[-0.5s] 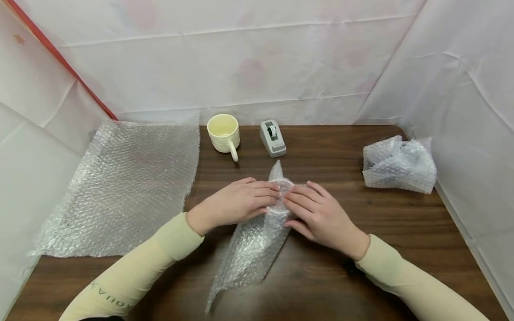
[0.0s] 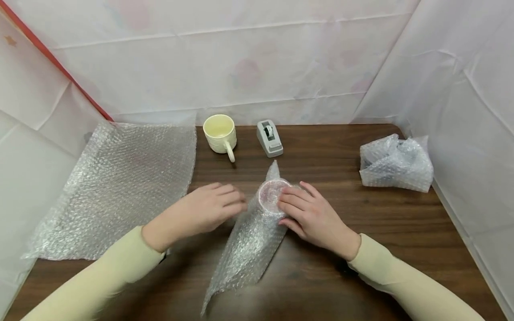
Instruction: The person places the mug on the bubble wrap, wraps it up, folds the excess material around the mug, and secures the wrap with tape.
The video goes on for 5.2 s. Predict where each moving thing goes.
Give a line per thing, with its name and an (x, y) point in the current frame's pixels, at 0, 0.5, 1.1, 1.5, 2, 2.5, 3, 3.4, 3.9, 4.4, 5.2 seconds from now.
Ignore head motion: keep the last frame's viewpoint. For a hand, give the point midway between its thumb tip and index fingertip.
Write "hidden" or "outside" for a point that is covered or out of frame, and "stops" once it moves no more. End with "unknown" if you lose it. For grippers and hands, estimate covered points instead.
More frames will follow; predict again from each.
bubble wrap sheet: (258, 230) (259, 230) (273, 211) (278, 205) (274, 207) (277, 212) (278, 212) (283, 204) stops
left hand: (236, 212) (224, 254) (253, 198) (259, 190) (260, 191) (270, 215) stops
right hand: (271, 214) (271, 215) (273, 215) (283, 202) (277, 206) (274, 208) (271, 213) (279, 175) (272, 141) (267, 142) (271, 142)

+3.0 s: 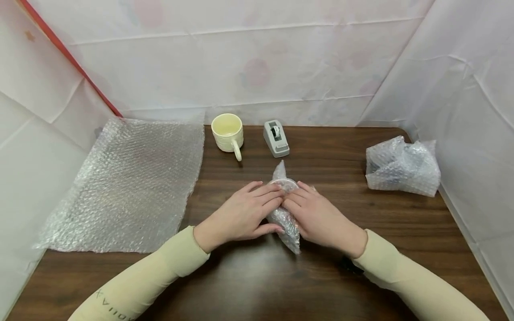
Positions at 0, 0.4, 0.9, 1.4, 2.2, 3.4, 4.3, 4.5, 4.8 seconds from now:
right hand: (277, 212) (286, 175) (278, 142) (274, 142) (278, 143) (284, 154) (282, 162) stops

